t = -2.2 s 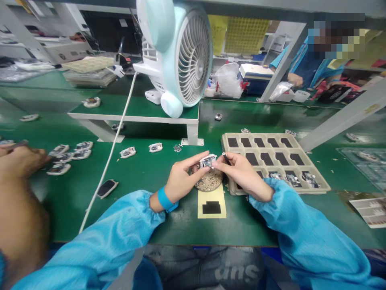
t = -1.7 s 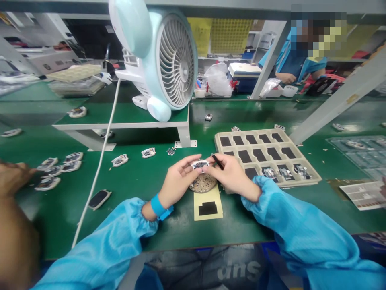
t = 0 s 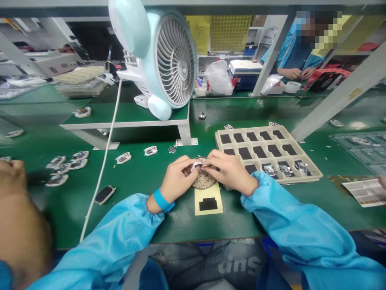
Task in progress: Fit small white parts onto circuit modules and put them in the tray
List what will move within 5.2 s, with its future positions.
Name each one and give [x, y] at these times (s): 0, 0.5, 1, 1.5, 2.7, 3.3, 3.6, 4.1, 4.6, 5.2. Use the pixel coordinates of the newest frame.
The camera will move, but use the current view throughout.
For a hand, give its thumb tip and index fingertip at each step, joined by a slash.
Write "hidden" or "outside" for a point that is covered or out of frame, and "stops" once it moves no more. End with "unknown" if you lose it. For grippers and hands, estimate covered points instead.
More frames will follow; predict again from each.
black tweezers: [211, 166] [218, 153] [248, 152] [228, 165] [214, 182] [222, 173] [231, 162] stops
white housing with circuit module: [198, 164] [169, 150] [143, 137] stops
white plastic housing: [203, 115] [203, 115] [203, 115] hidden [194, 163] [199, 167] [200, 167] stops
left hand: [198, 167]/[203, 161] [161, 136]/[154, 134] [215, 126]/[214, 119] unknown
right hand: [205, 168]/[202, 167] [215, 155]/[209, 155] [246, 151]/[234, 162] [221, 167]/[228, 172] [206, 196]/[206, 191] [212, 182]/[213, 179] [217, 165]/[217, 164] [216, 166]/[215, 164] stops

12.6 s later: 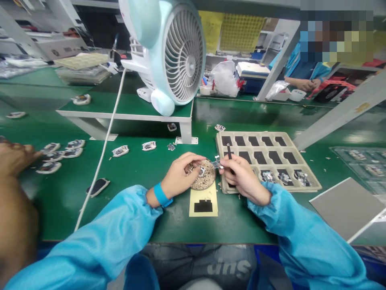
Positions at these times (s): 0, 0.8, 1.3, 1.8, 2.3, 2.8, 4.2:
black tweezers: [230, 154] [226, 158] [224, 163] [225, 162] [224, 162] [223, 165] [217, 172]
white plastic housing: [200, 170] [200, 164] [204, 165] [205, 166] [205, 167] [207, 167] [203, 170]
small circuit board: [218, 164] [211, 166] [206, 167] [206, 168] stops
left hand: [200, 166]/[206, 159] [203, 172]/[201, 159] [206, 174]/[204, 159] [209, 175]/[204, 161] [207, 175]/[208, 161] [208, 174]/[208, 163] [205, 172]/[210, 167]
right hand: [220, 161]/[225, 166] [216, 164]/[219, 170] [210, 169]/[213, 174] [211, 168]/[214, 173] [210, 167]/[215, 175] [208, 174]/[212, 167] [213, 175]/[209, 171]

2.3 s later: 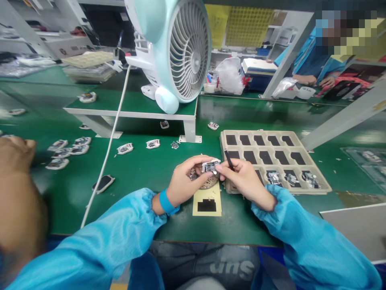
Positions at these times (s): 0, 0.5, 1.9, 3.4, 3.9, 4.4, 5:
black tweezers: [229, 161] [228, 164] [221, 171] [221, 168] [242, 157] [224, 181] [218, 185]
white plastic housing: [210, 166] [212, 167] [208, 169] [182, 144] hidden hidden [151, 121]
white plastic housing: [164, 124] [164, 124] [164, 124] [164, 124] [165, 131] [165, 136] [181, 169]
small circuit board: [210, 168] [212, 168] [209, 169] [184, 143] hidden hidden hidden
left hand: [212, 175]/[212, 160] [213, 174]/[212, 162] [209, 171]/[214, 166] [185, 146]/[185, 142] unknown
right hand: [215, 166]/[219, 174] [212, 174]/[216, 166] [217, 175]/[213, 170] [218, 171]/[213, 169] [237, 158]/[231, 159] [215, 186]/[214, 184] [209, 193]/[209, 189]

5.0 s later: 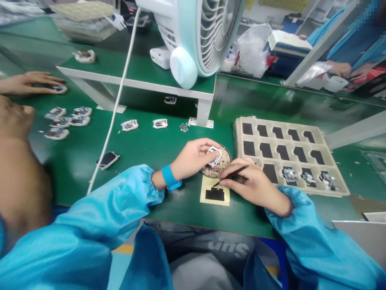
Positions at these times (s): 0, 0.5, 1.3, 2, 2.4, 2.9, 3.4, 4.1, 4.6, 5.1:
black tweezers: [231, 175] [262, 158] [254, 163] [258, 165] [254, 154] [306, 156] [296, 164] [243, 146] [239, 145] [240, 144]
white plastic housing: [213, 156] [230, 159] [230, 161] [237, 157] [248, 156] [247, 158] [253, 166] [203, 157] [213, 157] [228, 161]
small circuit board: [289, 175] [289, 175] [289, 175] [289, 175] [289, 175] [289, 175] [292, 172] [216, 149] [218, 148] [220, 149]
left hand: [222, 153]/[221, 149] [225, 156]/[222, 151] [224, 157]/[221, 152] [224, 153]/[224, 147] [222, 151]/[221, 145] [225, 156]/[220, 146] [228, 155]/[222, 153] [212, 138]/[217, 141] [212, 141]/[219, 139] [217, 144]/[223, 139]
right hand: [221, 183]/[221, 178] [246, 159]/[248, 159] [239, 162]/[238, 161] [239, 165]/[242, 161] [247, 157]/[248, 156] [293, 163]/[294, 164] [291, 175]/[292, 170] [223, 155]/[226, 158] [222, 153]/[227, 159] [222, 152]/[231, 160]

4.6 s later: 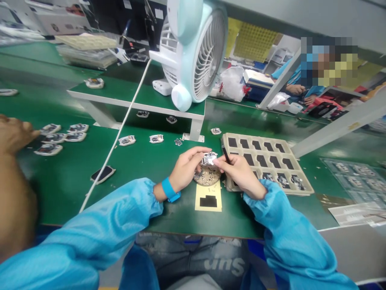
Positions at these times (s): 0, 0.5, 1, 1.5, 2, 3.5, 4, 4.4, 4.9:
black tweezers: [226, 155] [227, 155] [227, 154] [228, 156] [227, 159] [217, 168] [218, 171] [218, 171] [244, 161]
white plastic housing: [209, 159] [211, 158] [212, 157] [213, 158] [212, 161] [176, 140] hidden hidden hidden
left hand: [205, 153]/[210, 151] [209, 155]/[213, 151] [213, 163]/[214, 150] [215, 164]/[215, 152] [215, 164]/[214, 158] [178, 141]/[177, 142] unknown
right hand: [213, 162]/[217, 168] [213, 162]/[220, 169] [215, 159]/[222, 168] [214, 163]/[217, 159] [213, 166]/[214, 163] [216, 169]/[210, 167] [216, 171]/[209, 168] [217, 172]/[209, 170] [237, 164]/[229, 169]

